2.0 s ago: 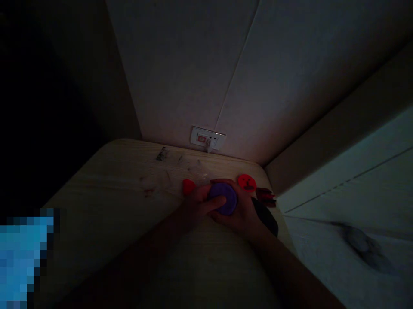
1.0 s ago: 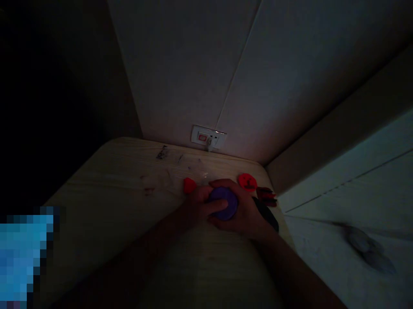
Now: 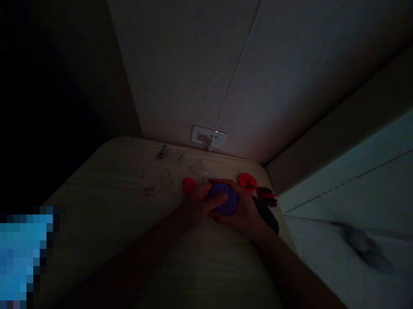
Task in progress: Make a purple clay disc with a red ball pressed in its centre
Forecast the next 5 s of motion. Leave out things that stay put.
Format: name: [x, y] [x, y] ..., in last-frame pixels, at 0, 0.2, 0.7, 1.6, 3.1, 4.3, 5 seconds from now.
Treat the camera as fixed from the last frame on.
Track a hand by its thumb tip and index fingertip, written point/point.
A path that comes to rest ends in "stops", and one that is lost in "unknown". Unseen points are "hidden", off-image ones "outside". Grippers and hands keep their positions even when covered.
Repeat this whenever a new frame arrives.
left hand: [230, 195]/[226, 195] [230, 193]/[227, 193] [232, 198]/[228, 199] [232, 200]/[229, 197] [221, 184]/[223, 190] [230, 192]/[227, 191] [228, 192]/[226, 190]

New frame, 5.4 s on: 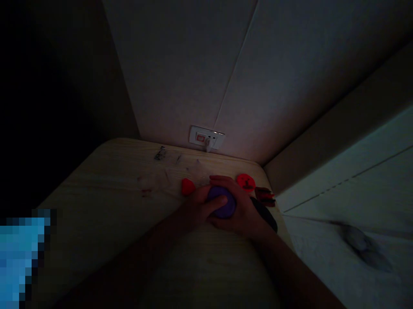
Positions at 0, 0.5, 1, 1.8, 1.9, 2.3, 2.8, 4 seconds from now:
right hand: [208, 219]/[212, 183] [210, 218]/[215, 181] [210, 216]/[217, 181] [209, 217]/[216, 186] [209, 215]/[217, 183] [209, 215]/[218, 181] [210, 213]/[218, 178] [225, 193]/[219, 181]

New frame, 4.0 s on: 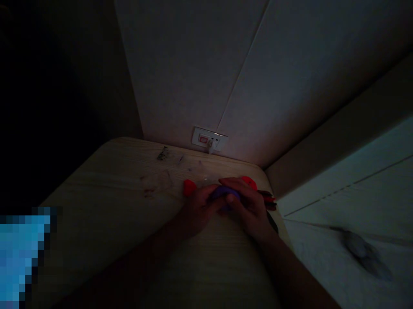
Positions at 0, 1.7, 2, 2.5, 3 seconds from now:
purple clay disc: [225, 197] [227, 195] [210, 204] hidden hidden
left hand: [233, 198]/[232, 195] [203, 174]/[221, 179] [199, 175]/[222, 181] [223, 195]/[231, 189] [208, 183]/[231, 190]
right hand: [228, 196]/[222, 184] [232, 181]/[223, 190] [222, 190]/[216, 185] [193, 218]/[190, 186] [205, 220]/[194, 184]

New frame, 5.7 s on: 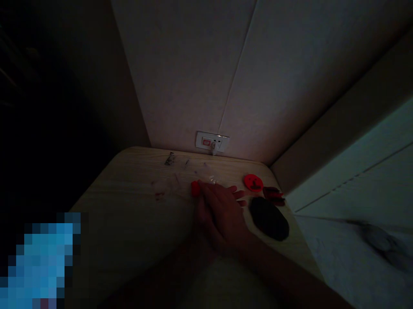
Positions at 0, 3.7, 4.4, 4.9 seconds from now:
right hand: [201, 216]/[197, 185] [200, 227]/[197, 213] [227, 210]/[209, 188] [204, 212]/[195, 199]

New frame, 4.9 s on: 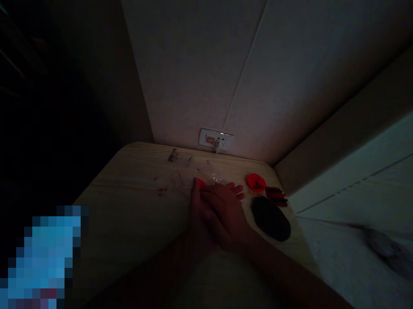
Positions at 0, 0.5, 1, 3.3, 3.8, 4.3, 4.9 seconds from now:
right hand: [206, 209]/[197, 196] [208, 216]/[199, 191] [255, 203]/[235, 175] [199, 226]/[198, 180] [211, 217]/[209, 178] [225, 212]/[218, 175] [228, 203]/[217, 175]

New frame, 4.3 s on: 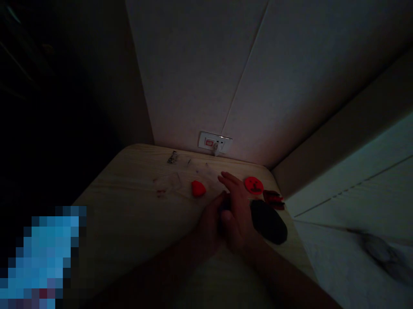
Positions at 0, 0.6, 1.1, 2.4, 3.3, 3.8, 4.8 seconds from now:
purple clay disc: hidden [220, 214] hidden [224, 190] stops
left hand: [227, 195]/[238, 194] [218, 187]/[233, 187] unknown
right hand: [222, 213]/[217, 177] [225, 205]/[215, 177] [201, 214]/[200, 183] [224, 195]/[226, 191] [227, 191]/[225, 179] [226, 192]/[226, 177] [231, 189]/[229, 175]

